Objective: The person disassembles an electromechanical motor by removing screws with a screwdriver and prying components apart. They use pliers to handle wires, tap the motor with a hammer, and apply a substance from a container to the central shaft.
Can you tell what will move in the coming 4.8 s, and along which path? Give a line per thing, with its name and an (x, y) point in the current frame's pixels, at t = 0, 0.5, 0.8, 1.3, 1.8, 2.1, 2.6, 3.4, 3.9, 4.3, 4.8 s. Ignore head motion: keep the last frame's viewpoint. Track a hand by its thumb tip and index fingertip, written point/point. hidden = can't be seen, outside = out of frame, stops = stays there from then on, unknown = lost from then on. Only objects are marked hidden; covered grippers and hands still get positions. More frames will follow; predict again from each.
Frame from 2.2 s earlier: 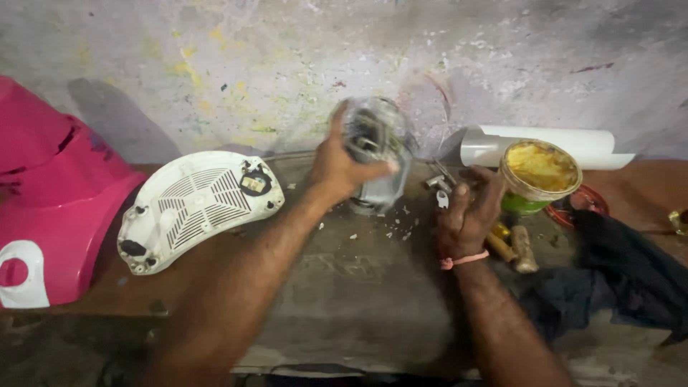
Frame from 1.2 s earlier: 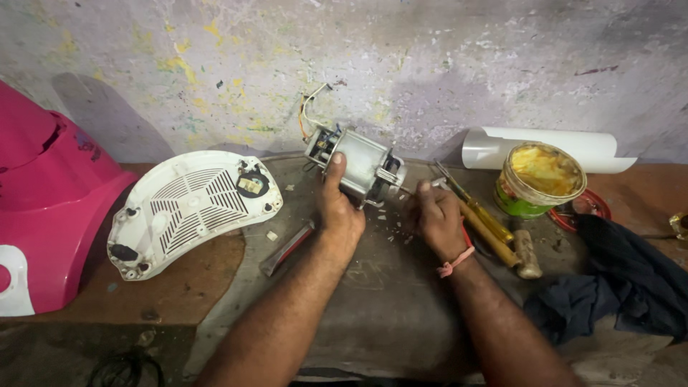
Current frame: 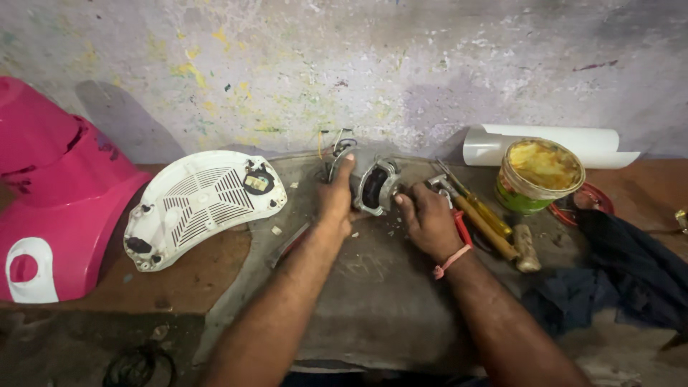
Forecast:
metal electric motor: (365, 181) (368, 180) (368, 177) (361, 167) stops
yellow-handled screwdriver: (482, 212) (482, 212) (481, 212) (481, 214) (480, 216) (463, 196) hidden hidden hidden (413, 278) (485, 114)
left hand: (351, 157)/(345, 165) (372, 158)/(366, 145) (360, 155)/(358, 142) (353, 139)/(354, 129) (345, 140)/(354, 124) (346, 140)/(355, 127) (345, 136)/(354, 125) (348, 139)/(356, 127) stops
right hand: (399, 198)/(411, 202) (389, 199)/(403, 196) (459, 175)/(465, 177) (464, 172)/(464, 168) (412, 189)/(395, 171) (399, 189)/(387, 175) (399, 185)/(387, 175) (402, 186)/(391, 180) (407, 181)/(398, 174) (404, 212)/(391, 200) (426, 140)/(416, 141)

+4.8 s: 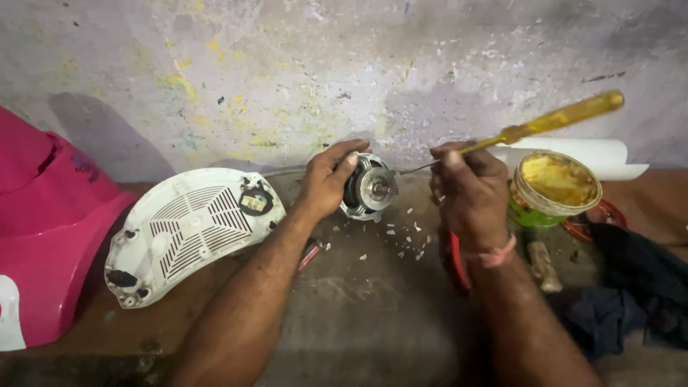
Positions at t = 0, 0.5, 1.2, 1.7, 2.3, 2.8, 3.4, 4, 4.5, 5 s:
yellow-handled screwdriver: (514, 133) (462, 167) (459, 171) (460, 197) (456, 203) (460, 192) (434, 226) (442, 218) (448, 211) (447, 222)
right hand: (446, 160)/(435, 160) (404, 180)/(399, 179) (396, 182)/(398, 174) (397, 185)/(405, 186) (393, 186)/(401, 188) (398, 183)/(403, 185) (384, 200)/(395, 203) (386, 194)/(399, 200) (387, 193)/(399, 198) (386, 207)/(399, 208)

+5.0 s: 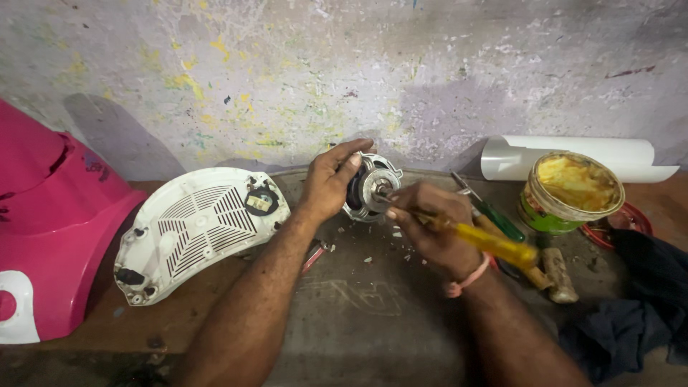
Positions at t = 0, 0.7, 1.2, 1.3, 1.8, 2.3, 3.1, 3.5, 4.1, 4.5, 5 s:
metal electric motor: (371, 186) (372, 187) (371, 187) (371, 187) (371, 187) (372, 187) (371, 187) (370, 188) (374, 188) (375, 190) (388, 209)
yellow-handled screwdriver: (451, 227) (446, 226) (457, 216) (486, 198) (473, 182) (472, 195) (469, 207) (466, 211) (456, 187) (436, 225) (436, 225)
dark bottle cap: hidden hidden hidden hidden hidden hidden hidden hidden hidden outside (663, 197)
left hand: (359, 160)/(369, 144) (359, 159)/(369, 144) (359, 160)/(368, 144) (359, 159)/(368, 144) (359, 159)/(368, 144) (360, 160)/(369, 143) (358, 160)/(369, 144) (359, 160)/(368, 144) (360, 159)/(370, 144) (359, 159)/(370, 144) (395, 188)/(405, 173)
right hand: (387, 210)/(401, 211) (387, 209)/(397, 206) (398, 209)/(404, 210) (418, 193)/(421, 194) (411, 193)/(423, 198) (406, 196)/(421, 203) (401, 201)/(416, 206) (401, 200)/(415, 205) (446, 196)/(461, 189) (638, 150)/(672, 137) (665, 125)/outside

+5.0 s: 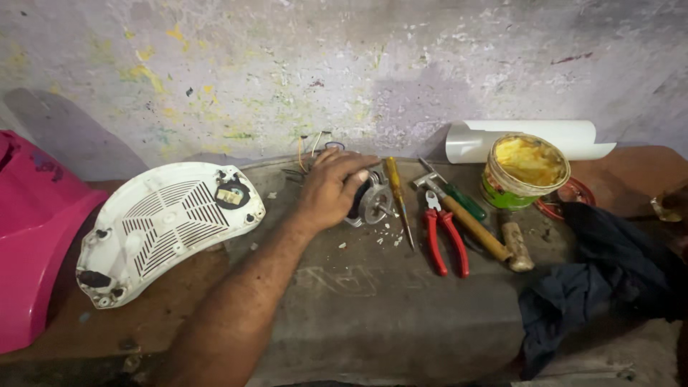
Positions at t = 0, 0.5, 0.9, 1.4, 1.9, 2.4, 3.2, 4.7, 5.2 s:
metal electric motor: (360, 193) (362, 203) (374, 200) (374, 200) (374, 200) (374, 200) (371, 178) (309, 157) (312, 155)
small glass oil bottle: (671, 206) (525, 191) (440, 182) (435, 190) (458, 177) (494, 167) (469, 167) (386, 108) (390, 107)
dark bottle cap: (603, 168) (507, 159) (444, 153) (428, 159) (419, 146) hidden hidden (401, 198) (401, 198)
left hand: (366, 173)/(376, 158) (378, 193)/(388, 175) (392, 171)/(388, 155) (431, 172)/(436, 152) (431, 148)/(415, 145) (433, 199)/(436, 189) (384, 212)/(399, 157) (371, 174)/(348, 118) (372, 174)/(349, 117)

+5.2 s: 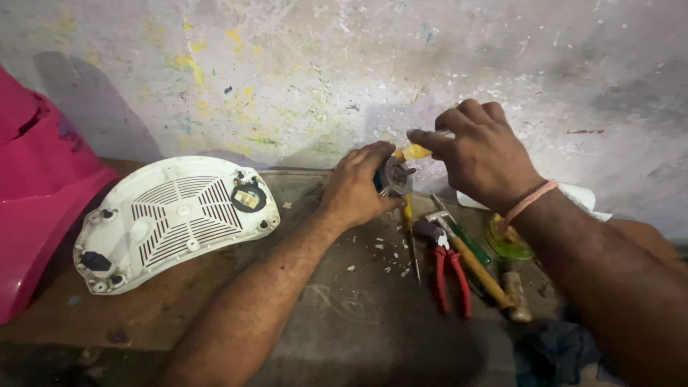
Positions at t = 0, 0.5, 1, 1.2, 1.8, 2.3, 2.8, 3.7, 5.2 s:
metal electric motor: (385, 177) (390, 183) (428, 219) (454, 221) (496, 242) (496, 242) (496, 242) (496, 242) (427, 230)
small glass oil bottle: (441, 145) (452, 146) (493, 193) (497, 197) (518, 202) (508, 202) (476, 207) (476, 210) (629, 263)
dark bottle cap: (425, 229) (425, 229) hidden hidden hidden (458, 169) (470, 182) (481, 181) (657, 246)
left hand: (400, 203)/(388, 146) (403, 212)/(394, 150) (396, 263)/(444, 237) (403, 275)/(447, 241) (445, 238)/(443, 226) (455, 178)/(458, 162) (461, 184)/(477, 162) (466, 181)/(475, 168) (396, 267)/(420, 200)
right hand: (437, 147)/(411, 131) (449, 159)/(452, 130) (476, 199)/(494, 195) (479, 204)/(498, 198) (497, 204)/(520, 202) (489, 206)/(507, 199) (463, 212)/(475, 193) (464, 210)/(476, 192) (639, 247)/(653, 246)

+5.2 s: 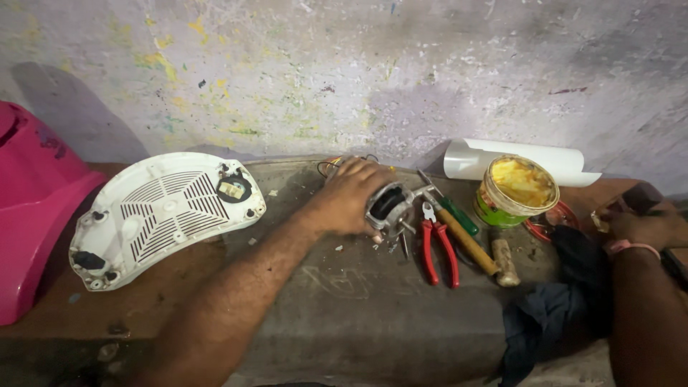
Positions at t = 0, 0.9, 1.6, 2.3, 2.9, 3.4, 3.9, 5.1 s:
metal electric motor: (378, 200) (318, 168) (329, 163) (339, 166) (342, 169) (344, 168) (348, 168) (346, 163)
small glass oil bottle: (615, 218) (587, 207) stops
dark bottle cap: (642, 198) (613, 191) stops
left hand: (378, 243)/(395, 174) (375, 211)/(350, 148) (382, 212)/(355, 148) (384, 214)/(359, 148) stops
right hand: (626, 201)/(640, 199) (396, 189)/(394, 180) (395, 178)/(405, 181) (403, 183)/(409, 188) (402, 184)/(407, 188) (400, 189)/(403, 184) (419, 192)/(427, 193) (402, 184)/(406, 187)

